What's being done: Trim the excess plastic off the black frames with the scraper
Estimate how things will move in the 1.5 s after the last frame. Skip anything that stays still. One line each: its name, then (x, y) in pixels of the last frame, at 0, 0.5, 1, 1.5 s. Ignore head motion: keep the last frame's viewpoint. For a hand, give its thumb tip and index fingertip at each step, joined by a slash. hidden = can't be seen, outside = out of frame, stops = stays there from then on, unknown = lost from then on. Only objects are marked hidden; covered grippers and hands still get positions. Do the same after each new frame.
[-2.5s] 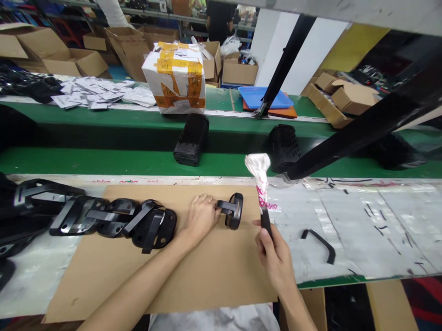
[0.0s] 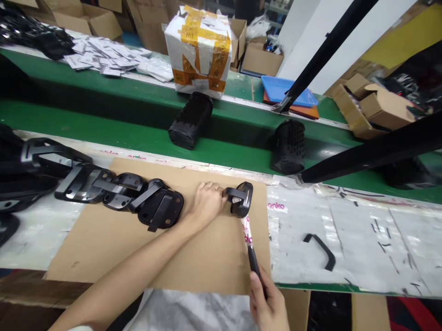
hammer with white-wrapped head: (249, 245) (265, 223) (256, 198) (256, 198)
black plastic frame: (241, 199) (214, 199) (223, 222) (234, 230)
left hand: (223, 193)/(222, 195) (226, 198)/(227, 195) (228, 195)/(222, 209) (231, 200)/(227, 202)
right hand: (250, 271)/(245, 260) (270, 245)/(271, 232) (236, 211)/(230, 200) (238, 211)/(235, 201)

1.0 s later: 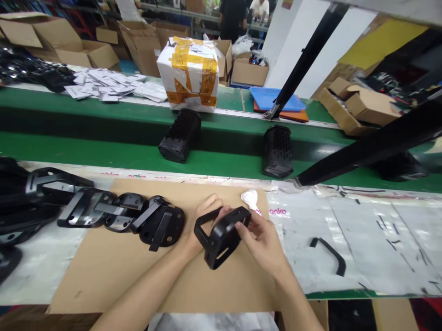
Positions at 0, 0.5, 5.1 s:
black plastic frame: (224, 236) (236, 243) hidden
left hand: (227, 207)/(223, 222) (230, 212)/(227, 214) (171, 231)/(171, 213)
right hand: (236, 223)/(229, 213) (238, 223)/(234, 213) (232, 241)/(229, 255)

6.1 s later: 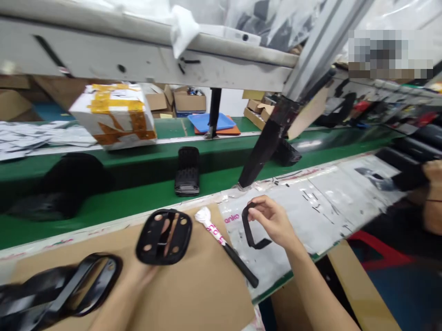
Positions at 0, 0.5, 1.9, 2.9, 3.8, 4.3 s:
black plastic frame: (164, 236) (168, 232) (181, 236) (196, 231) (195, 239) (188, 236)
black U-shaped plastic handle: (247, 227) (177, 235) (187, 241) (184, 231) (187, 229) (179, 227)
left hand: (162, 222)/(164, 218) (164, 221)/(168, 219) (167, 219)/(179, 230) (182, 232)/(176, 243) (187, 233)/(184, 247) (179, 234)/(177, 244)
right hand: (248, 210)/(248, 206) (182, 214)/(176, 215) (182, 221)/(175, 217) (195, 212)/(188, 214) (193, 223)/(186, 225) (185, 222)/(175, 216)

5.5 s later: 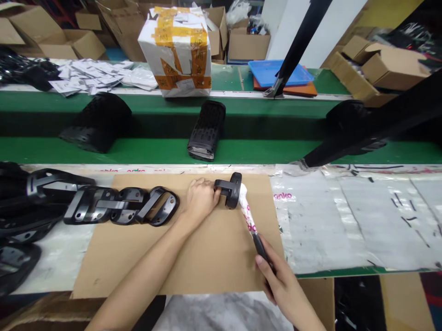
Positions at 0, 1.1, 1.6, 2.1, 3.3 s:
hammer with white-wrapped head: (253, 230) (255, 226) (251, 226) (249, 227) (264, 207)
black plastic frame: (234, 190) (233, 188) (234, 184) (234, 185) (226, 187)
black U-shaped plastic handle: (220, 187) (219, 184) (220, 182) (221, 183) (211, 183)
right hand: (259, 255)/(255, 236) (264, 252)/(260, 255) (259, 252)/(255, 249) (256, 253)/(251, 251) (269, 239)/(262, 234)

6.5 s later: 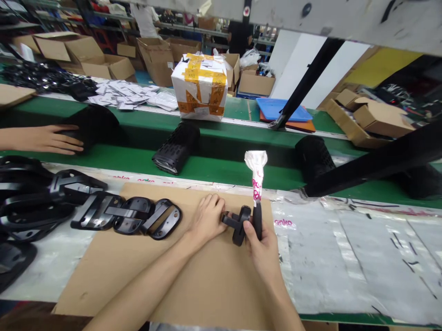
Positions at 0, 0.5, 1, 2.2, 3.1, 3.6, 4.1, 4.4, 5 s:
hammer with white-wrapped head: (257, 195) (265, 186) (260, 184) (265, 258) (263, 256) (263, 256) (313, 250) (266, 252) (262, 252)
black plastic frame: (241, 225) (246, 217) (245, 216) (245, 215) (242, 218) (239, 218) stops
black U-shaped plastic handle: (227, 219) (233, 211) (232, 211) (238, 215) (236, 216) (233, 217) stops
left hand: (227, 212)/(224, 213) (225, 212)/(235, 200) (239, 215)/(231, 216) (241, 213)/(225, 220) (241, 213)/(221, 216) (239, 214)/(219, 217) stops
right hand: (244, 219)/(240, 219) (253, 208)/(252, 207) (251, 207)/(249, 205) (276, 281)/(269, 299) (279, 271)/(282, 297) (272, 279)/(271, 286) (299, 282)/(291, 298) (277, 277)/(284, 297) (275, 274)/(274, 290)

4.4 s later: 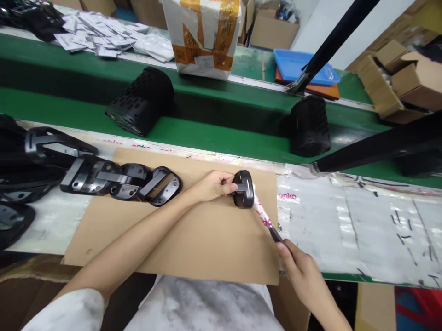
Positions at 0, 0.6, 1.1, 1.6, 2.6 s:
hammer with white-wrapped head: (267, 222) (262, 223) (265, 213) (257, 178) hidden
black plastic frame: (243, 189) (243, 189) (233, 196) (233, 186) (239, 188)
black U-shaped plastic handle: (236, 188) (236, 187) (219, 180) (214, 170) (219, 186)
left hand: (242, 186)/(222, 187) (242, 187)/(222, 189) (227, 169)/(218, 180) (220, 154)/(218, 174) (233, 164)/(230, 177)
right hand: (277, 244)/(280, 260) (275, 243)/(271, 254) (273, 231)/(276, 232) (239, 190)/(232, 186) (245, 175)/(242, 168)

